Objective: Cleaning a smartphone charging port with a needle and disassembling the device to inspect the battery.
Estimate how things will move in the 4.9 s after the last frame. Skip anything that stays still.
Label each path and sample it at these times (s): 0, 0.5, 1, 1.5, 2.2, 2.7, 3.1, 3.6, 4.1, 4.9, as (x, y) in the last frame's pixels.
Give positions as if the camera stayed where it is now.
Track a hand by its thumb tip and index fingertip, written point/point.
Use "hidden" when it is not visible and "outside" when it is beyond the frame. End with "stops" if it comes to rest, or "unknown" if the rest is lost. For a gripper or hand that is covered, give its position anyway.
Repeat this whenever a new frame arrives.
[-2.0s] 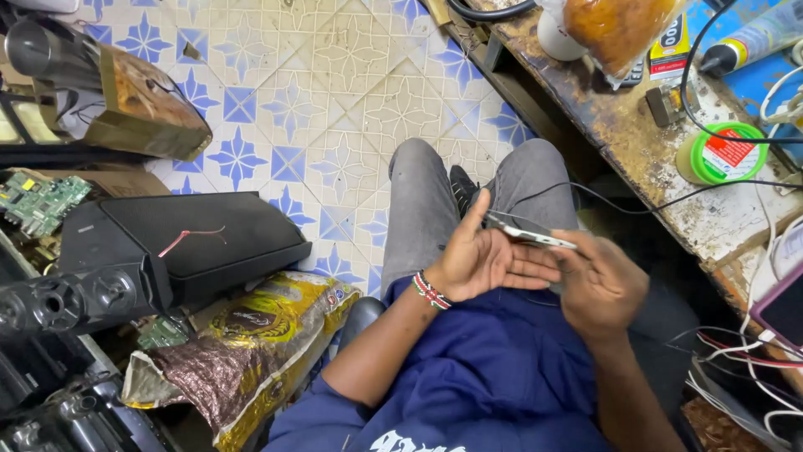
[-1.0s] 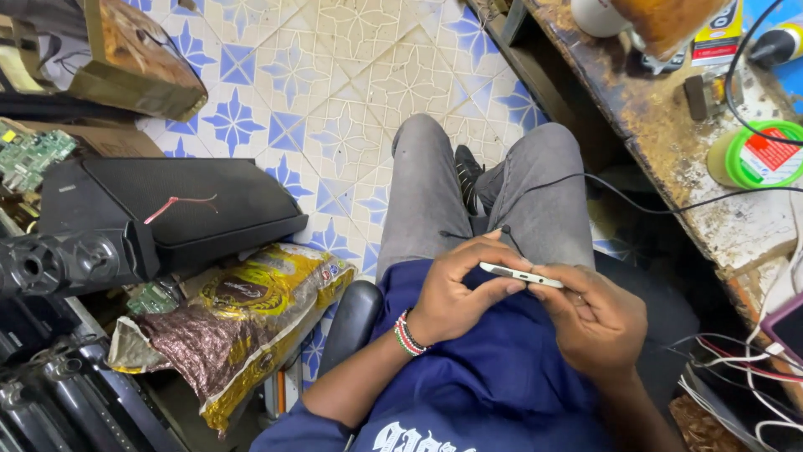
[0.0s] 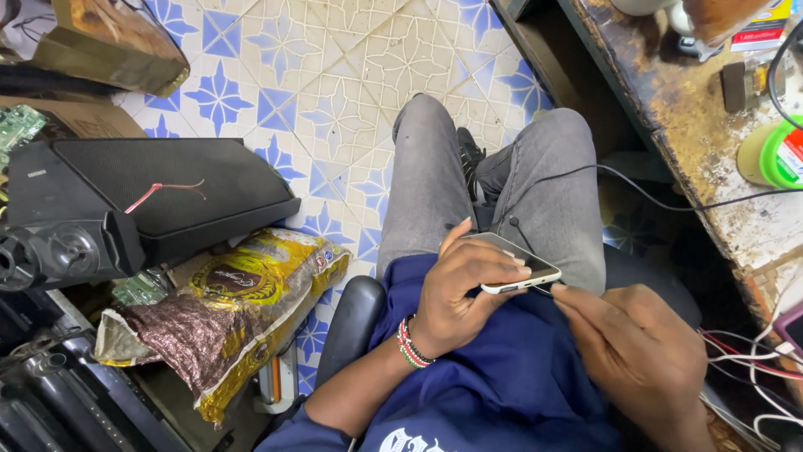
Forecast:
white and gold smartphone: (517, 262) (517, 263) (522, 268) (518, 279) (518, 292) (518, 285) (517, 294) (521, 297) (526, 310) (522, 288)
thin metal needle tool: hidden hidden hidden hidden hidden hidden hidden hidden (649, 268) (656, 366)
left hand: (519, 285)/(521, 273) (515, 281)/(524, 275) (517, 283)/(526, 275) (518, 287)/(525, 278) (524, 301)/(526, 290) (523, 296)/(525, 283) (523, 303)/(525, 293) (517, 312)/(524, 298) (515, 325)/(518, 312) (517, 306)/(522, 293)
right hand: (566, 300)/(561, 289) (556, 292)/(553, 281) (556, 293)/(553, 285) (562, 285)/(549, 281) (564, 300)/(552, 293) (563, 299)/(552, 289) (560, 306)/(550, 295) (563, 316)/(556, 308) (633, 311)/(608, 292) (613, 345)/(575, 316)

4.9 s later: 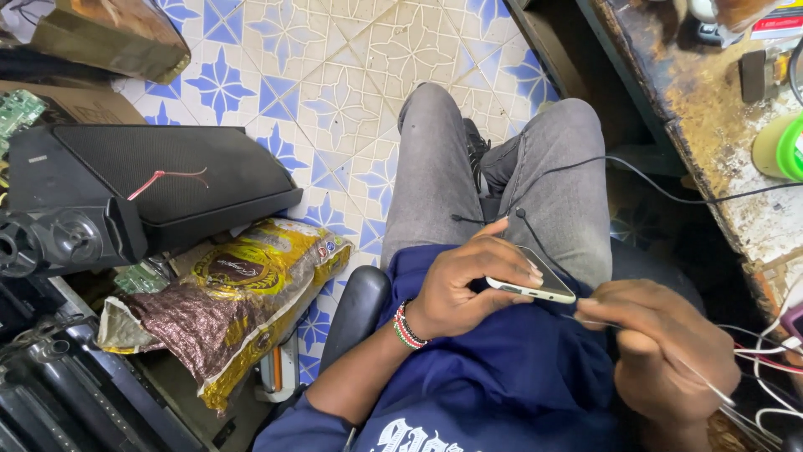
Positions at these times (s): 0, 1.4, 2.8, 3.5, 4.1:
thin metal needle tool: (671, 358) (600, 322) (622, 312) (599, 325) (612, 320)
right hand: (627, 336)/(587, 307) (562, 285)/(558, 286) (575, 276)/(558, 291) (556, 292)/(551, 285) (570, 281)/(554, 285)

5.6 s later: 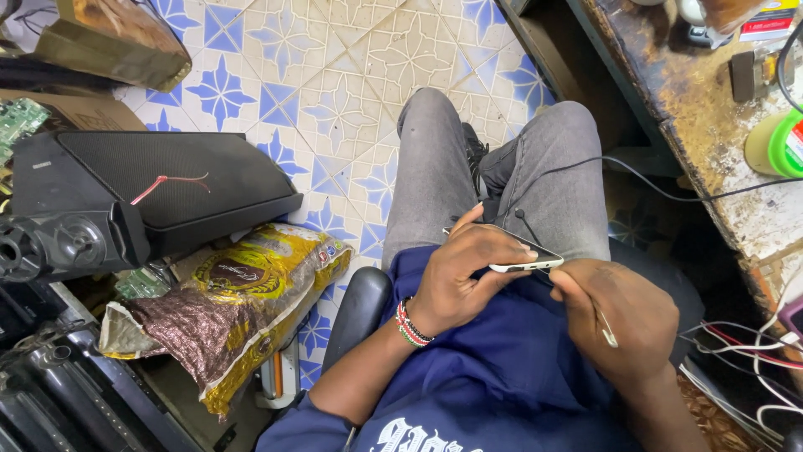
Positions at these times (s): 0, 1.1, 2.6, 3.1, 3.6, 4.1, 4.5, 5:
white and gold smartphone: (521, 252) (518, 265) stops
thin metal needle tool: (595, 308) (603, 296) (606, 311) (618, 299) (599, 310) (617, 301) (598, 303) (620, 293)

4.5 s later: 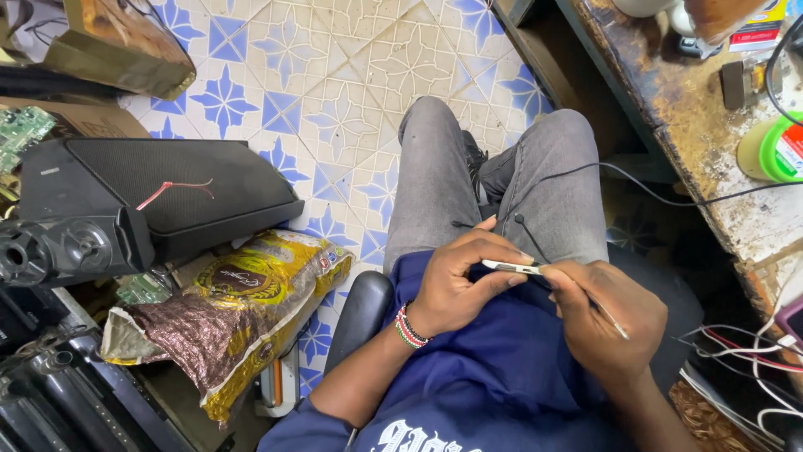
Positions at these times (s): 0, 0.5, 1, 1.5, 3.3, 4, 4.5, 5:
white and gold smartphone: (514, 266) (516, 271) (518, 266) (515, 262) (512, 243) (514, 245) (546, 254) (493, 225)
thin metal needle tool: (595, 303) (616, 293) (595, 307) (590, 302) hidden hidden hidden hidden
left hand: (523, 277)/(524, 263) (523, 282)/(524, 266) (522, 276)/(525, 264) (521, 272)/(526, 259) (517, 248)/(516, 236) (521, 251)/(520, 238) (569, 299)/(586, 300) (479, 190)/(524, 177)

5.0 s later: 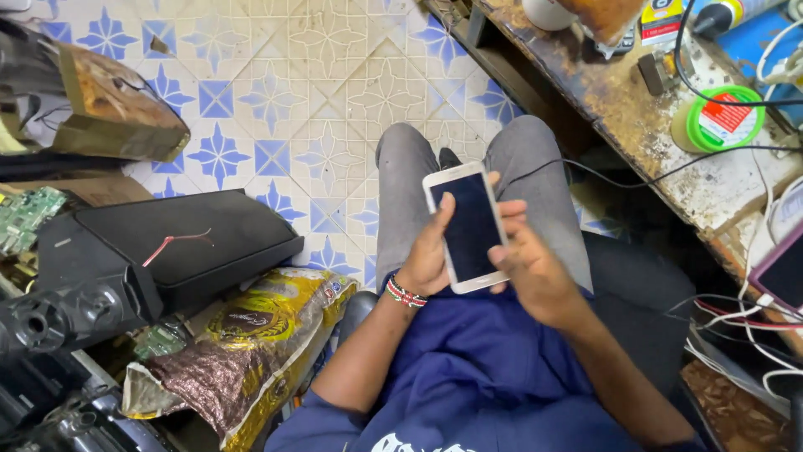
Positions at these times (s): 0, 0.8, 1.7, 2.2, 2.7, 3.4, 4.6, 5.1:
white and gold smartphone: (467, 227) (398, 189) (400, 190) (393, 189) (389, 189) (403, 191) (418, 201) (419, 202)
black charging cable: (624, 187) (626, 215) (633, 209) (637, 214) (637, 213) stops
left hand: (447, 196)/(489, 179) (377, 170)/(401, 147) (381, 168)/(404, 141) (385, 172)/(394, 136) (383, 173)/(391, 133) (343, 169)/(420, 137) (361, 169)/(445, 154) (364, 169)/(447, 163)
right hand: (496, 246)/(488, 221) (440, 236)/(447, 234) (441, 237)/(447, 243) (440, 237)/(447, 241) (440, 241)/(447, 245) (438, 242)/(434, 251) (458, 230)/(441, 240) (459, 235)/(445, 240)

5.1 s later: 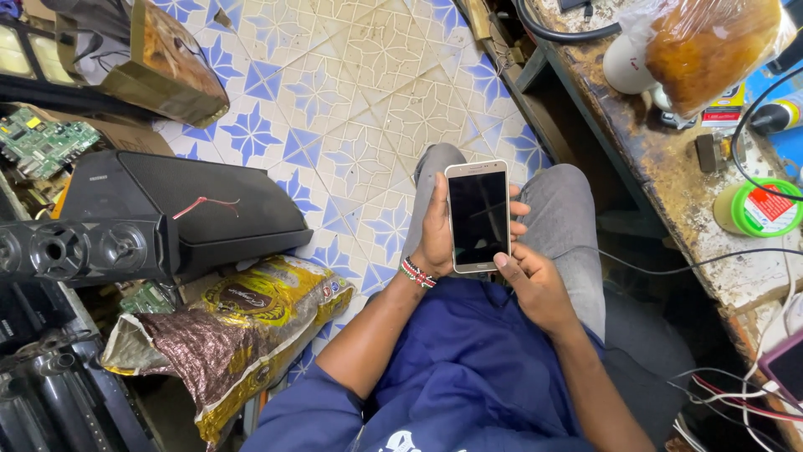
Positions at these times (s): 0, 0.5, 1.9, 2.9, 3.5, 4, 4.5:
black charging cable: (662, 272) (663, 273) (685, 276) (672, 278) stops

